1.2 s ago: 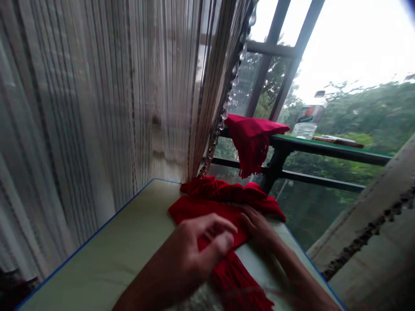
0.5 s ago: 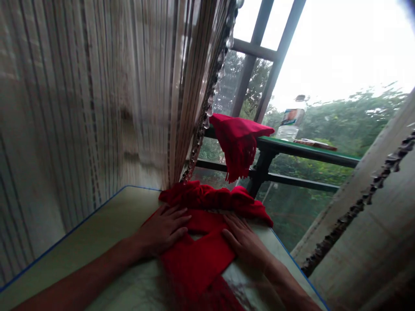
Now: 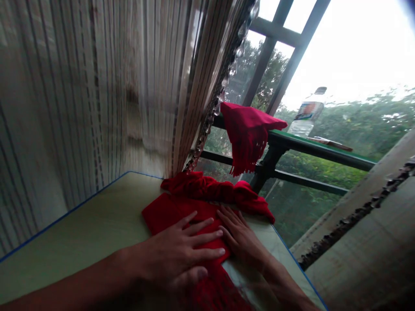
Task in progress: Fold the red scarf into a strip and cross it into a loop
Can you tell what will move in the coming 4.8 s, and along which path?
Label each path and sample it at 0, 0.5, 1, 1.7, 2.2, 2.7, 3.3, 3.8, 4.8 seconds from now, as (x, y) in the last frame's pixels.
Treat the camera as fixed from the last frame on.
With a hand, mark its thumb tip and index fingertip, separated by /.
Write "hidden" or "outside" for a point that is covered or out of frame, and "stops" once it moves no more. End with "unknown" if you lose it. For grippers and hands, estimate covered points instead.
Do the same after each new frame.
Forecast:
red fringed scarf folded into a strip: (198, 226) (199, 239) (198, 244) (201, 243) (199, 245) (199, 243) (199, 254) (202, 253) (202, 253)
left hand: (205, 280)/(225, 256) (204, 297)/(212, 290) outside (212, 297)/(213, 294) (206, 278)/(220, 254) (214, 301)/(229, 270) (187, 218)/(193, 207) (181, 211)/(185, 202) (181, 210)/(181, 201)
right hand: (218, 228)/(216, 211) (220, 227)/(217, 212) (219, 226)/(217, 212) (218, 227)/(216, 212) (219, 228)/(217, 212) (220, 229)/(217, 212) (219, 229)/(217, 212) (225, 223)/(226, 209) (227, 222)/(226, 210)

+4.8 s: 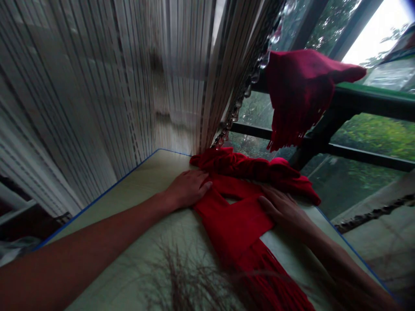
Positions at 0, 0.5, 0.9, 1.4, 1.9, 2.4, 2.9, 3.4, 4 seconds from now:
left hand: (212, 183)/(210, 175) (212, 183)/(210, 175) (212, 183)/(210, 176) (211, 182)/(210, 175) (210, 180)/(207, 174) (211, 182)/(211, 175) (213, 187)/(216, 180) (215, 190)/(218, 181) (209, 180)/(208, 174)

